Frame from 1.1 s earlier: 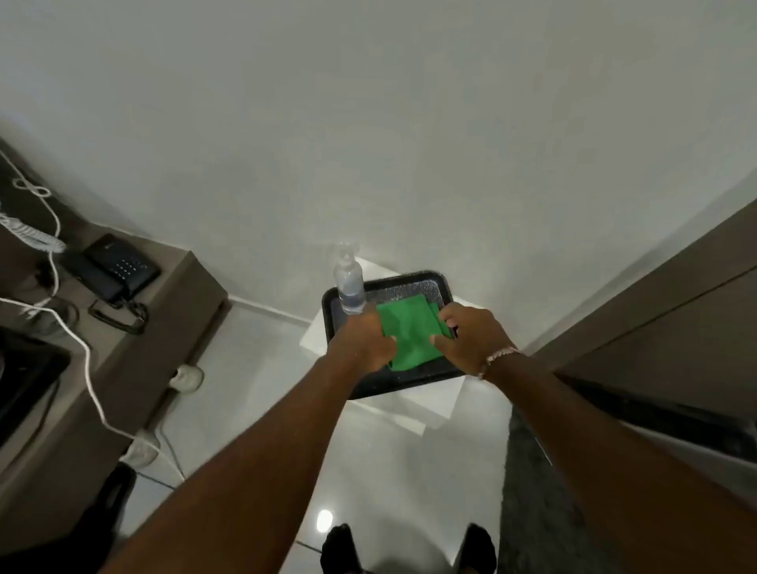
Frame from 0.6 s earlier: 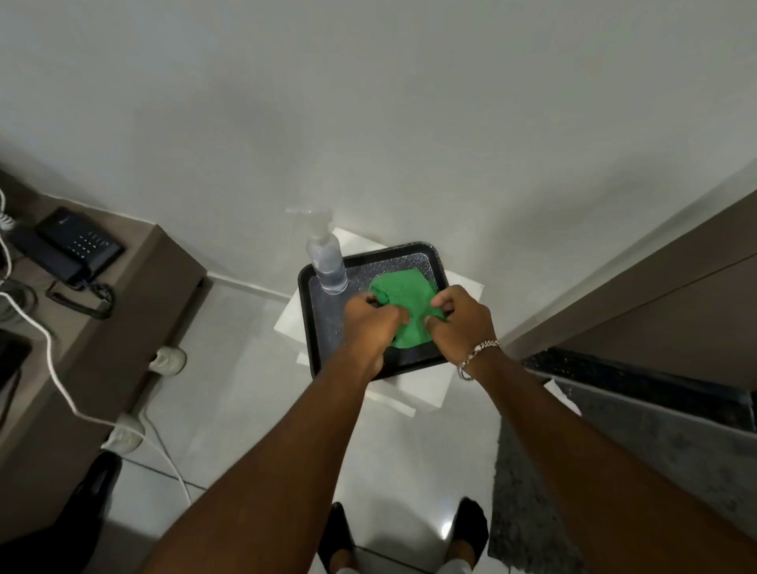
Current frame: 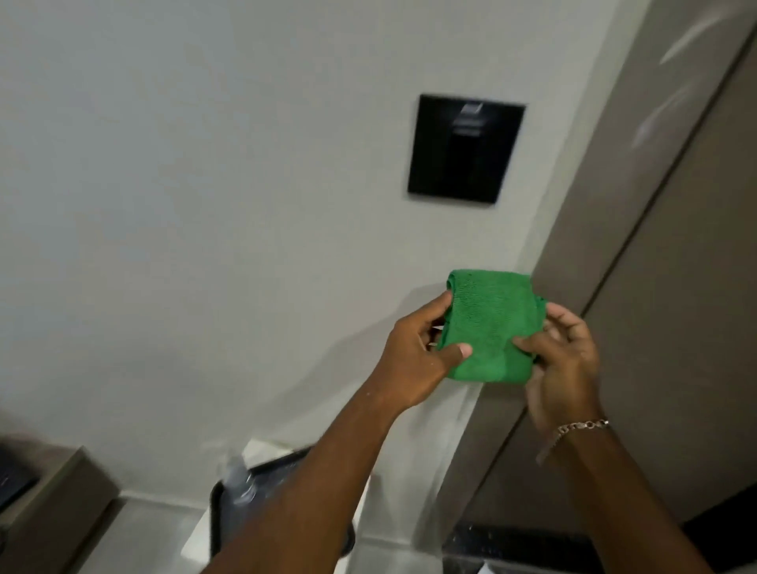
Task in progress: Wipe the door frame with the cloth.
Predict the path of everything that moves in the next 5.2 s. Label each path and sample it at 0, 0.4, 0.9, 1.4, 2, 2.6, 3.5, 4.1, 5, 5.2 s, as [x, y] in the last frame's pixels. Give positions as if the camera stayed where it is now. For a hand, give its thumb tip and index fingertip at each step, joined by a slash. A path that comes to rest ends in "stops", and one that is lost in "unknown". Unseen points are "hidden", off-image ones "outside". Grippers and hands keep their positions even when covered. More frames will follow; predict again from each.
green folded cloth: [492, 325] [661, 144] [675, 103] [632, 163] [624, 182] [669, 89] [693, 33] outside outside outside
left hand: [469, 344]/[460, 286] [596, 187]/[604, 89] [614, 132]/[637, 50] outside outside outside outside outside outside outside
right hand: [519, 336]/[548, 303] [677, 172]/outside [660, 99]/[706, 36] [579, 149]/[681, 79] [581, 151]/[674, 84] [632, 49]/outside [635, 24]/outside outside outside outside

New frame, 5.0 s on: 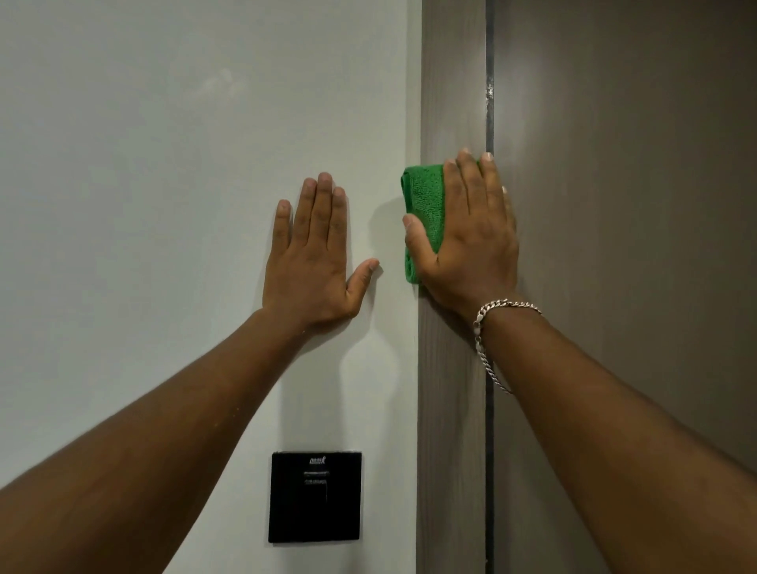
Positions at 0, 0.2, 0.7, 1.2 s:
green folded cloth: [450, 222] [450, 245] [450, 365] [378, 518]
left hand: [369, 256]/[331, 188] [374, 271]/[339, 203] [422, 366]/[406, 314] [320, 531]/[321, 515]
right hand: [413, 217]/[456, 163] [409, 249]/[456, 192] [433, 396]/[453, 304] [378, 534]/[435, 448]

